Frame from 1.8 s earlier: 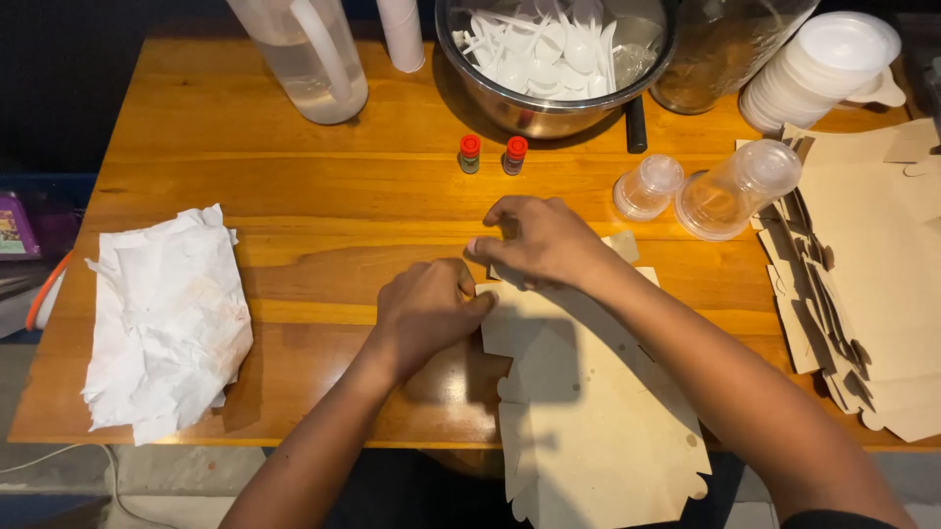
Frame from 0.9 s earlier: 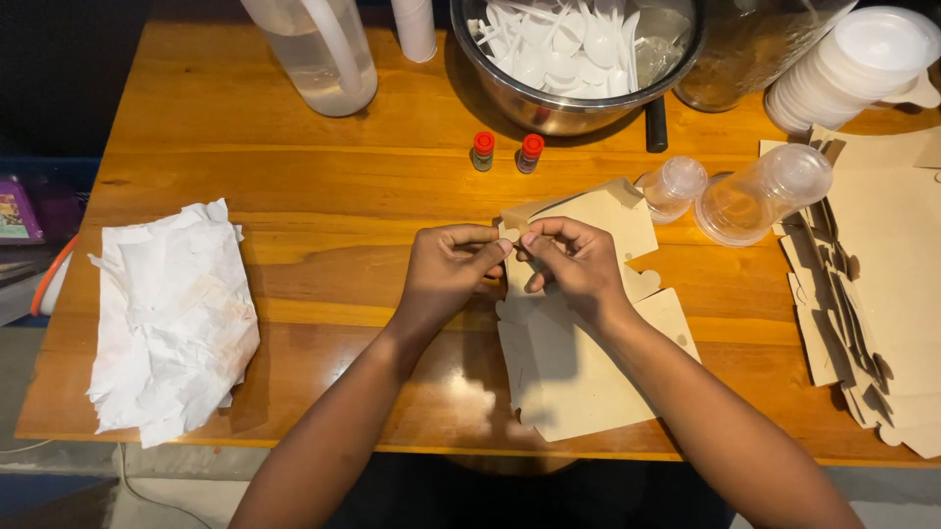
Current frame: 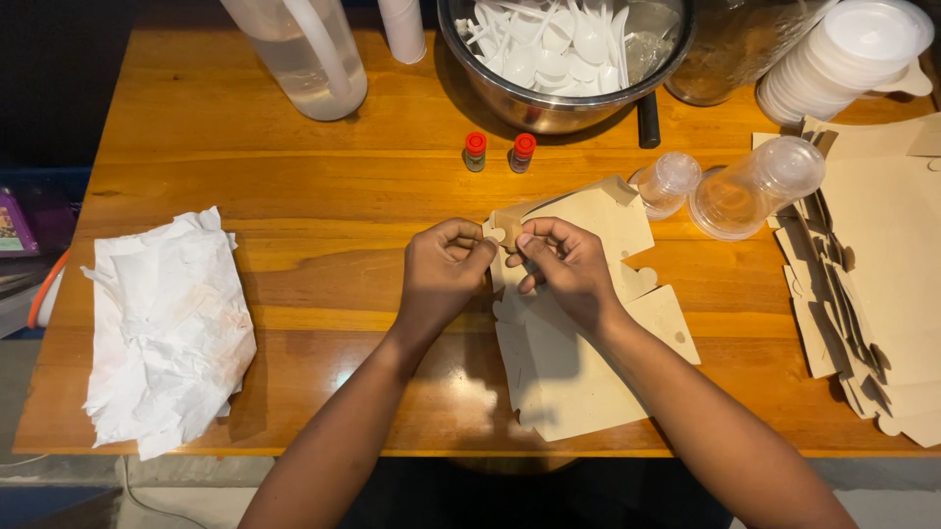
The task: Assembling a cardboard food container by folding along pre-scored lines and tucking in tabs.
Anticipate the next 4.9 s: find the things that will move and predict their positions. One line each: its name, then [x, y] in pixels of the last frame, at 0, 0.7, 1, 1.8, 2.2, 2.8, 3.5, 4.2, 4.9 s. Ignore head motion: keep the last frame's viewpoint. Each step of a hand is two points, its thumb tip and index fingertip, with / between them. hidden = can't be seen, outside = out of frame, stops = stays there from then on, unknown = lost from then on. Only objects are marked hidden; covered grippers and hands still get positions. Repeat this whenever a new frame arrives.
brown cardboard food container: [588, 309] [586, 306] [586, 304] [567, 310] stops
left hand: [494, 244]/[492, 240] [484, 244]/[481, 234] [486, 236]/[479, 240] [487, 231]/[485, 228] [478, 226]/[478, 227] [488, 221]/[492, 223] [491, 223]/[487, 222] [498, 222]/[488, 215] [494, 228]/[499, 210]
right hand: [520, 242]/[517, 239] [528, 229]/[522, 231] [535, 227]/[524, 226] [517, 227]/[516, 230] [514, 227]/[507, 226] [512, 230]/[510, 228] [521, 224]/[508, 217] [509, 224]/[507, 214] [508, 223]/[504, 215]

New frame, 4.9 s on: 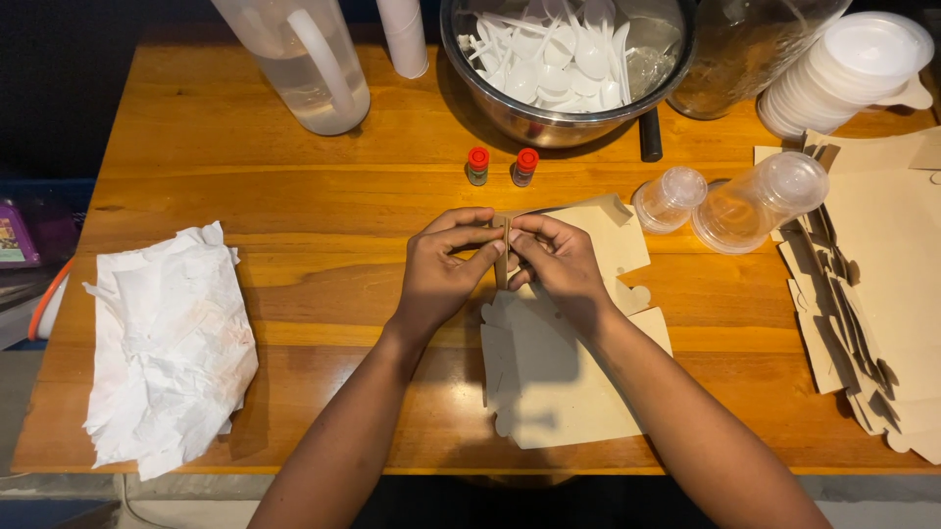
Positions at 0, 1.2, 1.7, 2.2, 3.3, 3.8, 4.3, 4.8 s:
brown cardboard food container: [568, 320] [567, 322] [569, 322] [568, 323] [548, 323] [539, 338] [511, 349] [516, 338]
left hand: [496, 243]/[501, 226] [501, 248]/[500, 225] [505, 247]/[501, 227] [512, 256]/[503, 208] [466, 259]/[480, 222] [541, 287]/[527, 283] [530, 256]/[520, 259] [541, 255]/[539, 249]
right hand: [510, 238]/[506, 229] [504, 235]/[495, 237] [520, 230]/[501, 220] [512, 237]/[502, 232] [640, 213]/[634, 208] [592, 236]/[592, 235] [552, 255]/[554, 256] [568, 245]/[558, 245]

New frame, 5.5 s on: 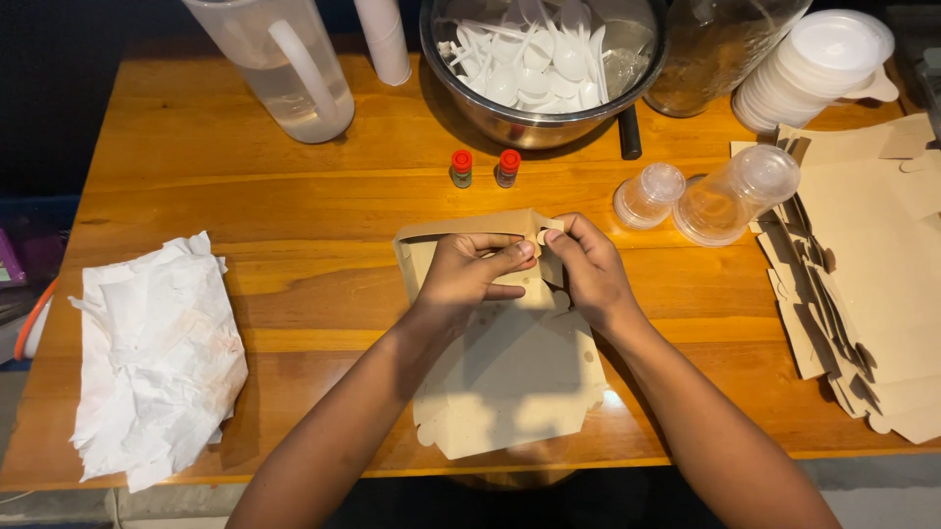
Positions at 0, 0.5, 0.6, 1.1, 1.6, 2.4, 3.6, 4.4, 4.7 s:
brown cardboard food container: [503, 331] [498, 324] [498, 325] [495, 327] [499, 325] [496, 324] [491, 323] [484, 334] [478, 337]
left hand: [532, 248]/[525, 245] [527, 255]/[522, 250] [525, 252]/[521, 249] [524, 257]/[517, 251] [521, 253]/[518, 250] [519, 254]/[511, 242] [509, 250]/[514, 242] [496, 239]/[502, 225] [493, 249]/[493, 239]
right hand: [552, 234]/[541, 241] [546, 236]/[537, 244] [544, 236]/[535, 245] [539, 237]/[536, 245] [545, 234]/[539, 240] [536, 237]/[530, 239] [519, 253]/[532, 248] [515, 252]/[512, 237] [551, 259]/[532, 264]

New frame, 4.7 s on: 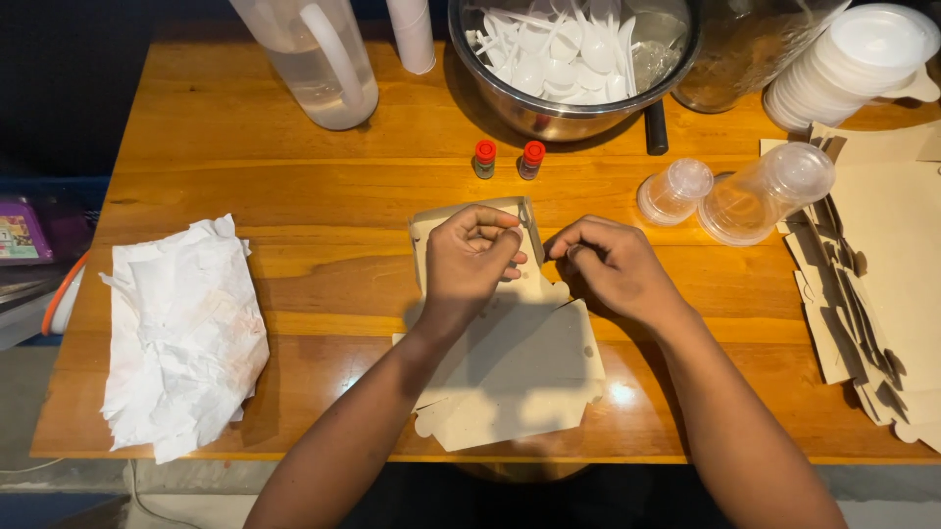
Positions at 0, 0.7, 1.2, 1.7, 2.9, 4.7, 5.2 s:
brown cardboard food container: [500, 326] [569, 366] [488, 368] [626, 298] [615, 81] hidden [589, 246]
left hand: [518, 238]/[518, 229] [602, 447]/[533, 383] [654, 407]/[638, 342] [597, 281]/[594, 275] [634, 171]/[646, 166] [437, 231]/[453, 222] [540, 206]/[534, 197]
right hand: [576, 250]/[556, 255] [604, 301]/[593, 289] unknown

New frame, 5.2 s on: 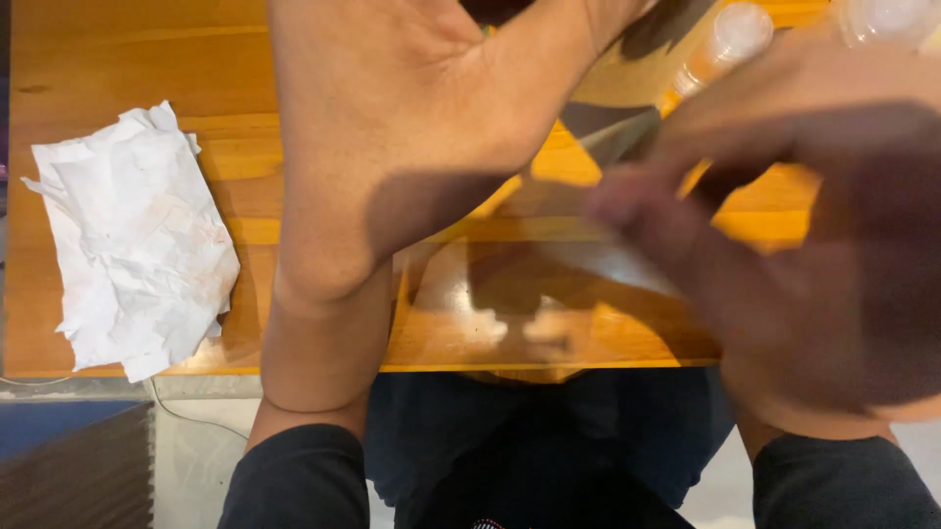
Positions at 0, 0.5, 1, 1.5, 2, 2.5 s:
brown cardboard food container: [640, 66] hidden outside outside outside outside

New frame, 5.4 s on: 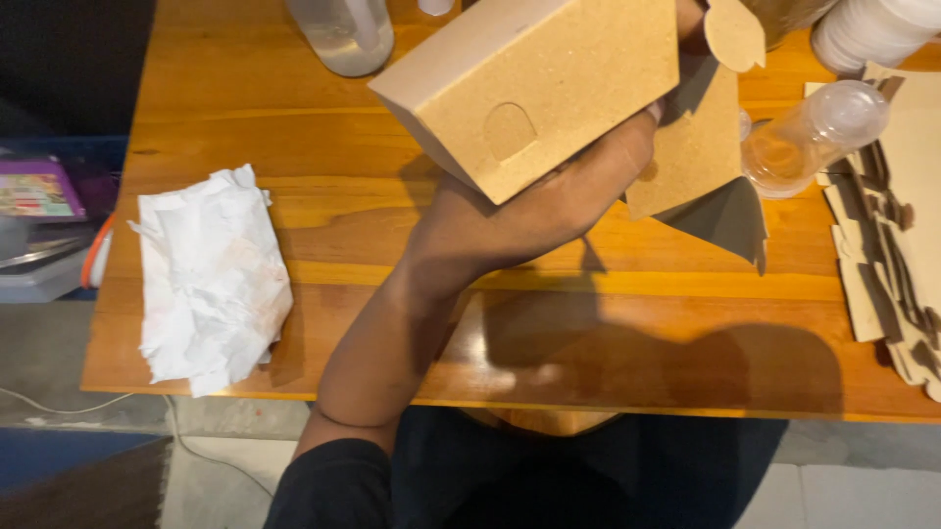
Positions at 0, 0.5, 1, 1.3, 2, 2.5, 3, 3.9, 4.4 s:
brown cardboard food container: [573, 103] [559, 93] [549, 90] [536, 80] [607, 63] [604, 32] [581, 15] [528, 18] [527, 54]
left hand: [633, 99]/[630, 100] [603, 67]/[571, 49] [580, 101]/[557, 94] [578, 105]/[561, 120] [698, 89]/[670, 36] [682, 81]/[664, 55] [666, 68]/[642, 44] [623, 36]/[589, 5] [642, 46]/[614, 52]

